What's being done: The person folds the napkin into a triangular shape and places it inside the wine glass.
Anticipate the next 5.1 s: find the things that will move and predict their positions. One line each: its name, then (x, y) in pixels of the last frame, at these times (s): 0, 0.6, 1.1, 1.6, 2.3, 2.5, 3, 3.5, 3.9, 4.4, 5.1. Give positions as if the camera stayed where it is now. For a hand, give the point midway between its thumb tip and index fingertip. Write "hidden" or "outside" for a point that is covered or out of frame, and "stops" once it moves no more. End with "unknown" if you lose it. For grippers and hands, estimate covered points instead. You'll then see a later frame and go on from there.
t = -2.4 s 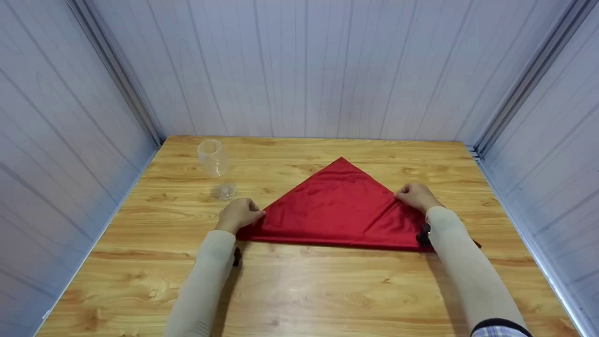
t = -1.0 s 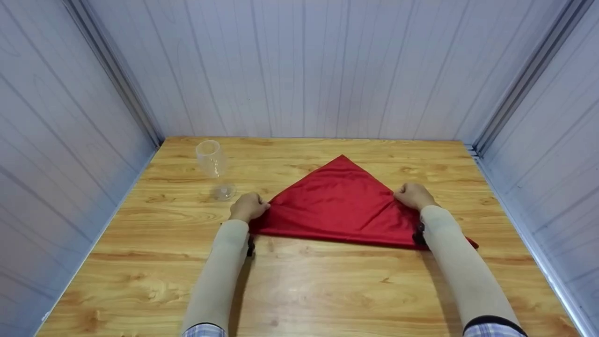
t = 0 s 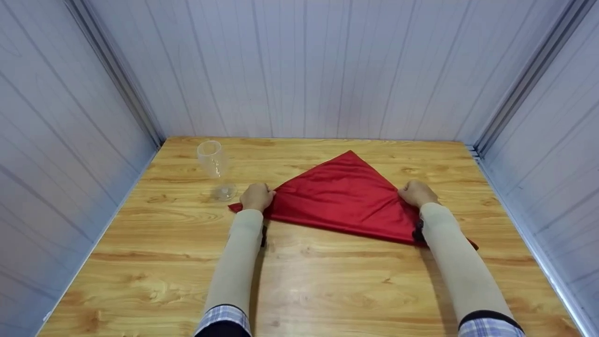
red satin napkin: (345, 198) (346, 198) (346, 199) (346, 199) (352, 194) (354, 194) (354, 192) stops
left hand: (270, 193) (298, 203) (314, 230) (312, 225) (307, 213) (305, 210) (301, 204) (296, 197) (311, 211) (333, 223) (327, 214)

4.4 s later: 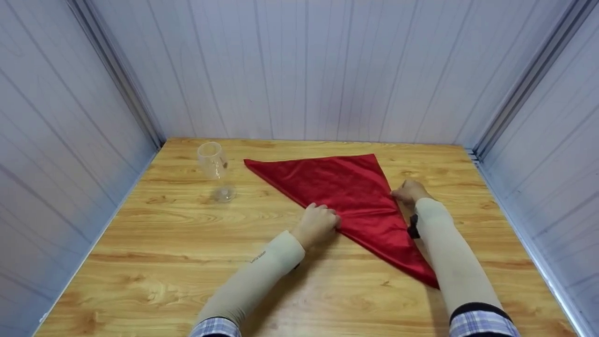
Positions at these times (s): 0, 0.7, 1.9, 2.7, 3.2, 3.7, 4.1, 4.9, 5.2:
left hand: (333, 225) (326, 216) (312, 206) (303, 204) (302, 205) (306, 209) stops
right hand: (393, 193) (393, 194) (392, 205) (387, 215) (386, 210) (393, 195) (391, 193) (395, 199) (398, 203)

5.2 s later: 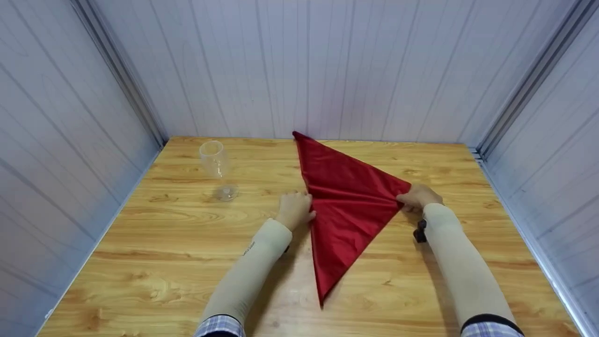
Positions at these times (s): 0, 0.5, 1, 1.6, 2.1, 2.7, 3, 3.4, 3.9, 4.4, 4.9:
left hand: (307, 207) (307, 206) (310, 210) (308, 221) (307, 221) (305, 216) (302, 214) (293, 206) (290, 208) (288, 213) (286, 213)
right hand: (400, 202) (405, 209) (402, 198) (402, 190) (402, 192) (408, 197) (410, 200) (409, 216) (403, 203) (392, 192) (390, 194)

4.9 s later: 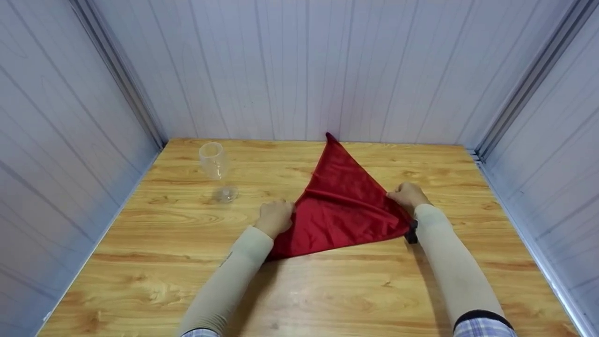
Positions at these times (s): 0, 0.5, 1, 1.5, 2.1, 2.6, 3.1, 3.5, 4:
red satin napkin: (343, 206) (344, 209) (350, 209) (352, 209) stops
left hand: (287, 214) (284, 213) (283, 210) (282, 209) (281, 205) (293, 221) (304, 243) (304, 242) (301, 236)
right hand: (390, 195) (398, 200) (400, 210) (403, 216) (402, 226) (401, 202) (398, 200) (398, 203) (408, 208)

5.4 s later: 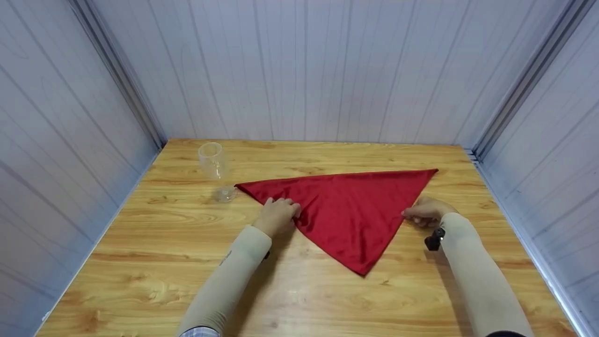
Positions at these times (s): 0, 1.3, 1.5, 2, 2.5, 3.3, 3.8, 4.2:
left hand: (291, 216) (303, 227) (300, 225) (298, 220) (297, 220) (290, 222) (300, 230) (311, 241)
right hand: (405, 214) (411, 207) (411, 208) (410, 209) (410, 210) (404, 209) (394, 207) (377, 214)

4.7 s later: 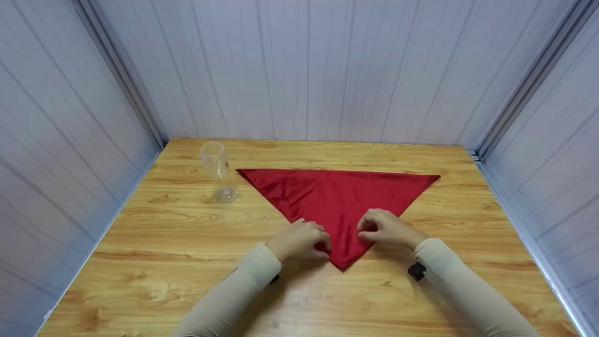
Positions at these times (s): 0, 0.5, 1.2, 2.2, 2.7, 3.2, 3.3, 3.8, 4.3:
right hand: (356, 233) (349, 254) (349, 264) (347, 258) (346, 252) (346, 252) (347, 252) (346, 253) (344, 256)

